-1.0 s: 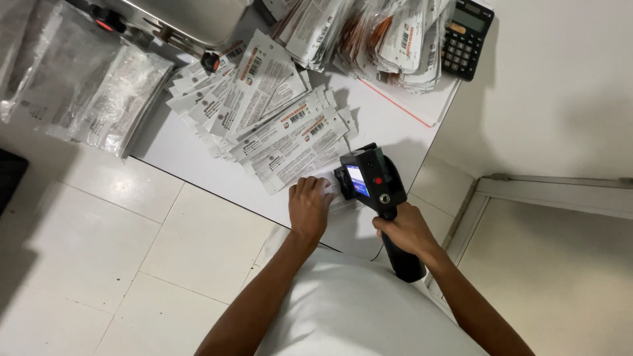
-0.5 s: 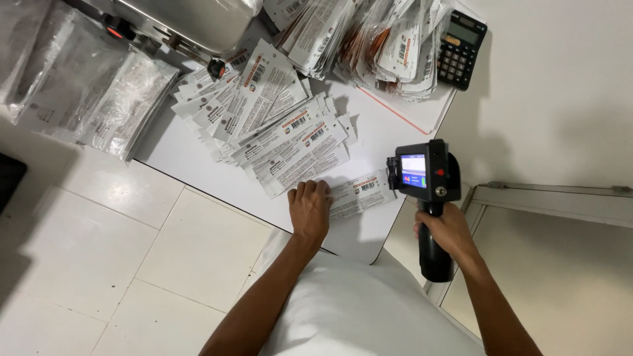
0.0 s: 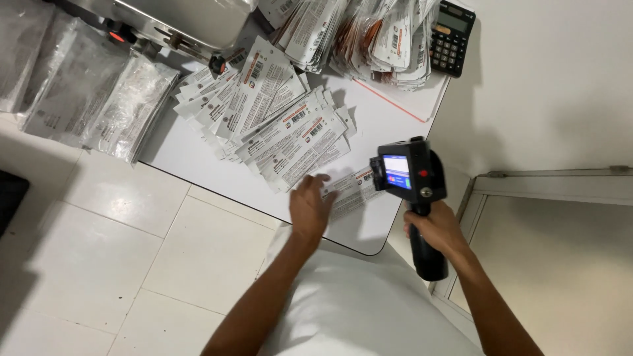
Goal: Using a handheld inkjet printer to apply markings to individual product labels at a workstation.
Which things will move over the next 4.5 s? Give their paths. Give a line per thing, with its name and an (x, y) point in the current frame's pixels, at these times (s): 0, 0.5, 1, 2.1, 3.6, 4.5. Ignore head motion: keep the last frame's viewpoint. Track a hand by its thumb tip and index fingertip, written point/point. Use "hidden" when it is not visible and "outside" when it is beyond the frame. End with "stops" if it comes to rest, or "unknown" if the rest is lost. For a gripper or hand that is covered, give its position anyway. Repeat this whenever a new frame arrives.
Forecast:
black handheld inkjet printer: (417, 191) (393, 184) (407, 183) (395, 179) (443, 169) (422, 165)
white barcode label: (351, 191) (351, 191) (307, 165) hidden hidden hidden
white barcode label: hidden hidden hidden hidden (356, 187) (301, 166)
right hand: (401, 210)/(406, 226) (384, 207)/(393, 218) (394, 210)/(403, 222) (385, 205)/(396, 216) (425, 191)/(431, 207) (410, 185)/(417, 199)

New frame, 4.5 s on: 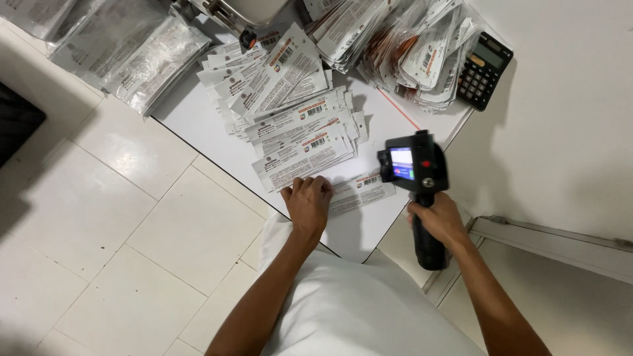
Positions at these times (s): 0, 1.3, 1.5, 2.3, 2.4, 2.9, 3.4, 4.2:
black handheld inkjet printer: (422, 185) (440, 188) (441, 191) (385, 197) (380, 196) (439, 186) (380, 195) (438, 184)
white barcode label: (356, 193) (306, 156) (306, 156) hidden hidden hidden hidden hidden
white barcode label: hidden (357, 189) (356, 189) (282, 160) stops
white barcode label: hidden hidden hidden (342, 200) (342, 200) (334, 163) (316, 153) hidden
left hand: (331, 194)/(327, 192) (329, 195)/(324, 188) (328, 195)/(323, 189) (333, 197)/(325, 190) (333, 196)/(325, 190) (310, 177)/(310, 172) (334, 197)/(328, 187) (328, 199)/(328, 191)
right hand: (406, 201)/(409, 218) (418, 205)/(425, 226) (419, 210)/(424, 229) (375, 220)/(384, 232) (370, 220)/(381, 232) (416, 206)/(417, 222) (376, 219)/(384, 228) (413, 206)/(414, 212)

